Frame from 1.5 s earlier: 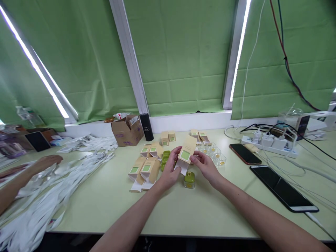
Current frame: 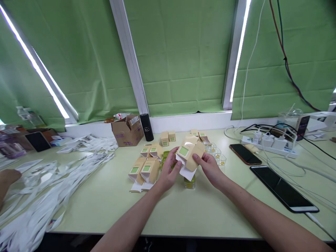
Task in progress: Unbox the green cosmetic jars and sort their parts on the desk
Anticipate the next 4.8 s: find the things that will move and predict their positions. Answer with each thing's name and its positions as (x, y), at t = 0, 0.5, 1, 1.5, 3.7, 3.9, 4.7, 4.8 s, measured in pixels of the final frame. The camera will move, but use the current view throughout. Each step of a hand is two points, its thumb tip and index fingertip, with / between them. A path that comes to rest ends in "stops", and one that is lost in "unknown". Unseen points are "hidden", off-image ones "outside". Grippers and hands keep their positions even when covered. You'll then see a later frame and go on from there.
tan cardboard carton with green label: (190, 153) (191, 157) (184, 152) (181, 151) hidden (186, 137) stops
left hand: (180, 161)/(180, 148) (180, 156)/(178, 165) (177, 154)/(174, 161) (171, 158)/(174, 158) unknown
right hand: (194, 154)/(189, 154) (194, 154)/(192, 156) (196, 154)/(193, 157) (197, 153)/(197, 155) (192, 169)/(188, 171) stops

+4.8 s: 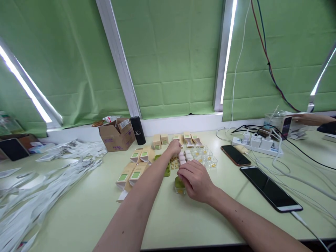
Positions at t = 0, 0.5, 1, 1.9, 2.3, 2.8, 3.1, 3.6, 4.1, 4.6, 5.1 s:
green square jar cap: (178, 182) (178, 182) (178, 182) (175, 165) (176, 163) (176, 165) (176, 166) (178, 169) (176, 169) (162, 160) (161, 159)
clear jar cover with yellow sticker: (180, 190) (180, 190) (180, 190) (180, 167) (181, 167) (181, 166) (182, 166) (184, 168) (182, 168) (184, 163) (210, 157)
small yellow plastic loop: hidden hidden hidden (171, 162) (171, 163) (170, 163) (171, 166) (175, 174) hidden hidden hidden
right hand: (182, 174)/(179, 178) (184, 172)/(181, 175) (191, 161)/(186, 160) (179, 175)/(179, 161) (183, 166)/(180, 160) (181, 169)/(179, 159) (181, 172)/(182, 156) (185, 173)/(180, 161) (181, 175)/(177, 162) (186, 169)/(185, 157) (218, 161)/(218, 163)

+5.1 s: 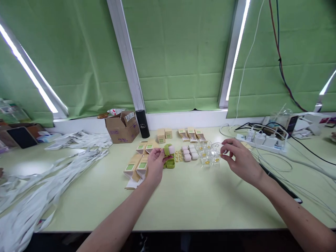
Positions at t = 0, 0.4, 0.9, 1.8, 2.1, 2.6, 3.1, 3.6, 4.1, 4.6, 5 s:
green square jar cap: (167, 150) (168, 150) (170, 151) (178, 155) (179, 156) (176, 157) stops
clear jar cover with yellow sticker: (217, 149) (219, 163) stops
pale pink jar insert: (172, 150) (173, 151) (174, 151) (183, 155) (183, 155) (179, 153) (183, 157) stops
left hand: (167, 149)/(163, 152) (167, 148)/(164, 152) (169, 149)/(165, 153) (178, 158)/(175, 150) (182, 162)/(180, 152) (175, 155)/(178, 152) (178, 155)/(181, 152) (181, 159)/(181, 151) (179, 159)/(181, 152) stops
right hand: (223, 154)/(223, 156) (229, 166)/(224, 168) (225, 162)/(222, 153) (181, 160)/(181, 150) (179, 160)/(182, 154) (183, 159)/(182, 150) (182, 161)/(179, 153) stops

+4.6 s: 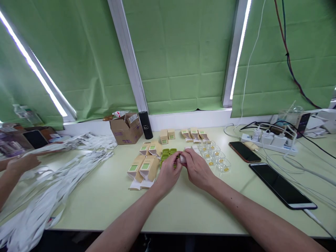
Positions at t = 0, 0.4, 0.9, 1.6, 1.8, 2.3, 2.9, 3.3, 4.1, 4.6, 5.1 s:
green square jar cap: (178, 159) (179, 158) (180, 157) (172, 150) (173, 150) (173, 150) (175, 150) (175, 151) (175, 150) (181, 156) (184, 156)
pale pink jar insert: (183, 159) (184, 158) (187, 158) (192, 150) (191, 152) (198, 152) (198, 161) (197, 161) (190, 159) hidden hidden
left hand: (178, 160)/(183, 155) (180, 160)/(183, 154) (183, 161)/(183, 152) (172, 152)/(169, 145) (173, 153)/(169, 145) (173, 154)/(170, 146) (175, 155)/(170, 147) (175, 156)/(171, 147) (174, 153)/(173, 150) (177, 155)/(184, 167) (180, 157)/(177, 152)
right hand: (185, 161)/(180, 154) (185, 162)/(181, 154) (187, 159)/(184, 155) (193, 150)/(192, 146) (187, 157)/(189, 149) (201, 156)/(198, 150) (205, 164)/(200, 164) (206, 165)/(199, 162) (184, 160)/(180, 148) (181, 163)/(182, 150) (183, 163)/(184, 152)

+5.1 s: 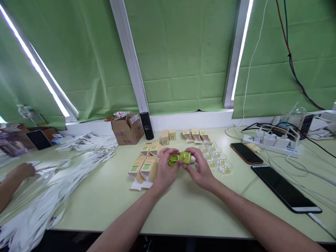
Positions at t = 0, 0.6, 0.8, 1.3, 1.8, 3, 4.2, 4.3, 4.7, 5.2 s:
left hand: (182, 158)/(178, 153) (181, 160)/(181, 158) (181, 159)/(181, 158) (180, 161)/(180, 161) (181, 162)/(180, 164) (183, 163)/(183, 151) (186, 165)/(185, 156) stops
right hand: (184, 164)/(185, 153) (185, 165)/(184, 153) (184, 166)/(183, 154) (184, 167)/(182, 156) (184, 168)/(181, 156) (187, 163)/(187, 151) (191, 159)/(187, 163) stops

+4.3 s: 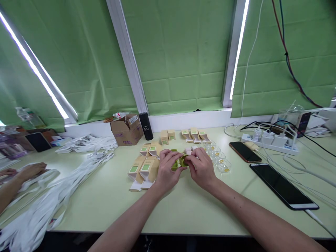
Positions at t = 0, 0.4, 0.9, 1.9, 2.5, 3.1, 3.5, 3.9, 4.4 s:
green square jar cap: (183, 161) (183, 160) (183, 159) (176, 153) (169, 149) (170, 148) (168, 149) (167, 148) (170, 170)
left hand: (185, 165)/(184, 156) (184, 164)/(183, 155) (183, 164)/(182, 154) (176, 158)/(174, 149) (169, 153)/(168, 149) (170, 152)/(169, 155) (165, 148)/(167, 153) (165, 147)/(164, 154) (172, 171)/(172, 178)
right hand: (189, 159)/(186, 163) (189, 159)/(186, 164) (190, 160)/(185, 164) (190, 160)/(187, 163) (189, 164)/(188, 168) (189, 160)/(188, 163) (183, 175)/(182, 178) (187, 169)/(185, 172) (189, 174)/(189, 177)

